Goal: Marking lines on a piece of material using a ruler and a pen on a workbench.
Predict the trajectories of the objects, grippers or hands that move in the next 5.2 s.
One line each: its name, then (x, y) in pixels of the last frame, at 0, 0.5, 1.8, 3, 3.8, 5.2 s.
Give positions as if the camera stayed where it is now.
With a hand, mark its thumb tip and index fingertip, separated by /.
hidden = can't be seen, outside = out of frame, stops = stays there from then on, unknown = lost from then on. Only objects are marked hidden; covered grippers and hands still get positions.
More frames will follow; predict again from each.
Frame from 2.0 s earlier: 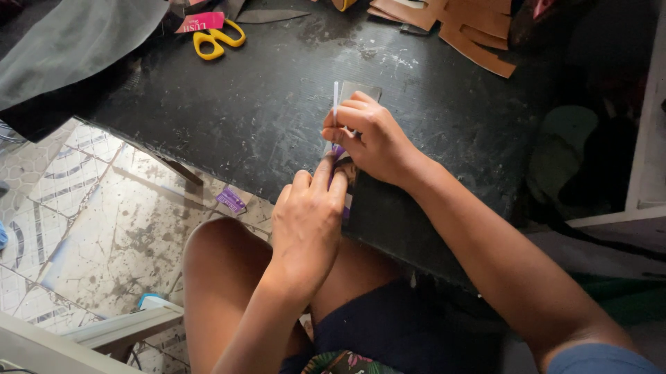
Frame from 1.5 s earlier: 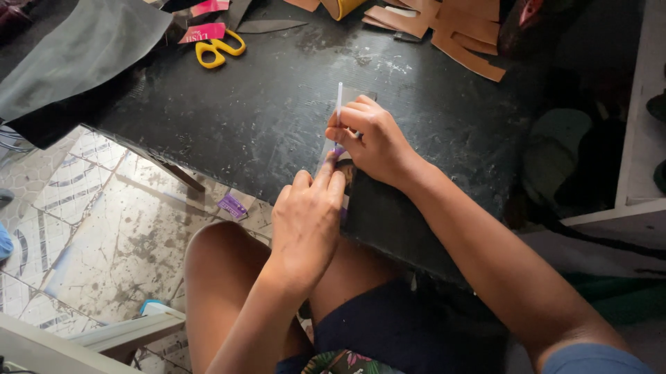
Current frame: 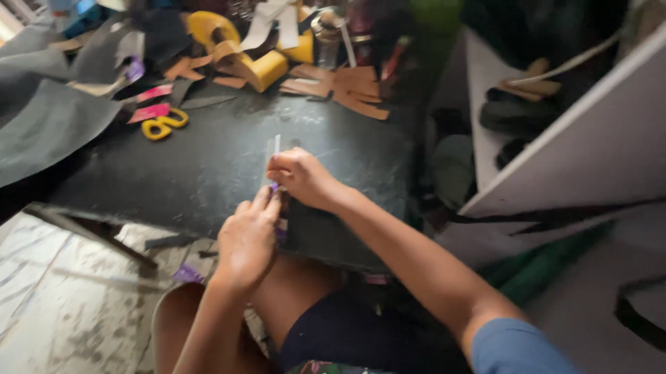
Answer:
thin white pen refill with blue tip: (277, 159) (274, 166) (460, 342) (310, 156) (334, 147) (383, 208)
grey rectangular strip of material: (277, 188) (277, 188) (277, 188) (283, 194) (300, 191) (339, 196)
purple printed card template: (279, 212) (270, 215) (272, 219) (278, 217) (287, 216) (321, 208)
left hand: (267, 226)/(275, 192) (261, 227)/(270, 197) (271, 229)/(277, 198) (274, 229)/(280, 194) (282, 227)/(293, 203) (313, 221)/(332, 201)
right hand: (269, 175)/(273, 174) (263, 177)/(267, 176) (441, 309)/(438, 305) (299, 157)/(306, 153) (317, 146)/(321, 144) (361, 199)/(362, 196)

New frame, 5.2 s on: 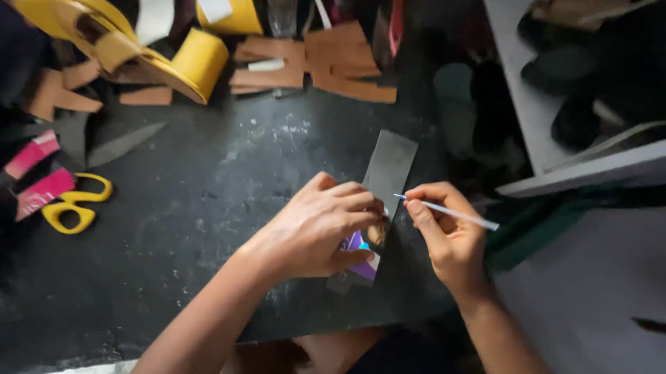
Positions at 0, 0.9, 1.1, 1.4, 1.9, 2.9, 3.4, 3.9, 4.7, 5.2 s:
thin white pen refill with blue tip: (447, 211) (436, 211) (435, 211) (434, 210) (435, 210) (428, 204) (426, 207) (424, 209) (423, 222) (418, 229)
grey rectangular strip of material: (377, 206) (384, 190) stops
purple printed card template: (366, 241) (369, 229) (370, 227) (369, 224) (369, 224) (370, 224) (371, 225) (369, 225) (377, 225) (378, 225)
left hand: (363, 264)/(378, 227) (367, 253)/(379, 218) (366, 252)/(374, 222) (367, 247)/(374, 217) (368, 250)/(372, 222) (368, 248)/(376, 218) (370, 248)/(377, 219) (368, 246)/(378, 220) (379, 244)/(382, 217) (380, 244)/(384, 219)
right hand: (411, 206)/(409, 198) (402, 199)/(407, 196) (401, 198)/(404, 194) (399, 198)/(403, 193) (401, 197)/(403, 192) (398, 194)/(400, 193) (394, 199)/(398, 201) (395, 200)/(398, 201) (393, 225)/(398, 227) (392, 227)/(398, 229)

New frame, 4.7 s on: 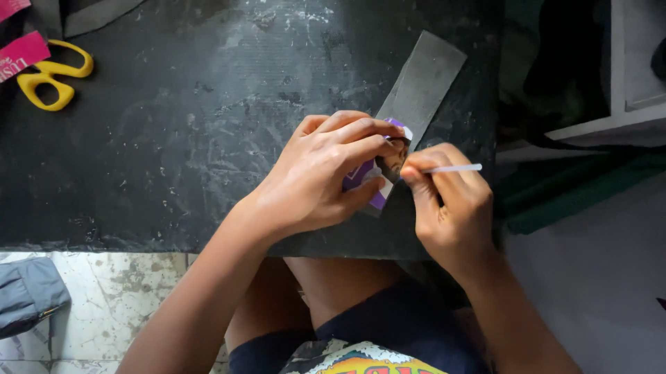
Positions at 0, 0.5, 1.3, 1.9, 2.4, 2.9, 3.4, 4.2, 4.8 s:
thin white pen refill with blue tip: (441, 169) (433, 177) (427, 188) (428, 191) (458, 196) (431, 212) (429, 216) (442, 197) (513, 124)
left hand: (383, 187)/(392, 155) (384, 187)/(394, 159) (387, 194)/(398, 159) (385, 195)/(398, 152) (388, 196)/(400, 151) (389, 195)/(401, 149) (387, 193)/(402, 148) (390, 194)/(404, 152) (389, 191)/(407, 152)
right hand: (404, 167)/(410, 170) (403, 170)/(409, 173) (393, 183)/(404, 187) (386, 193)/(397, 197) (410, 191)/(417, 190) (390, 199)/(396, 200) (393, 198)/(402, 204) (406, 184)/(413, 188) (461, 125)/(465, 130)

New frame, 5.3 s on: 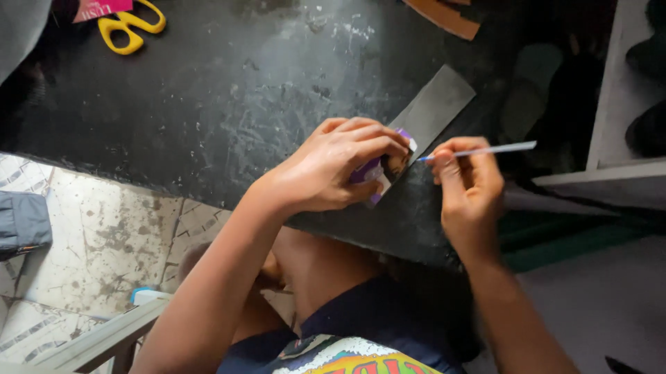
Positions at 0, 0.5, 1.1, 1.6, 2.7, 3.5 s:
thin white pen refill with blue tip: (477, 152) (448, 178) (442, 158) (448, 133) (431, 114) (408, 95)
purple printed card template: (384, 166) (394, 167) (389, 157) (384, 156) (378, 153) (373, 152)
left hand: (379, 195)/(403, 158) (386, 195)/(412, 157) (383, 186)/(406, 154) (380, 180)/(401, 154) (385, 190)/(396, 147) (390, 188)/(393, 148)
right hand: (443, 150)/(443, 152) (411, 181)/(419, 179) (409, 163)/(416, 162) (420, 137)/(425, 140) (411, 119)/(417, 117) (390, 108)/(393, 107)

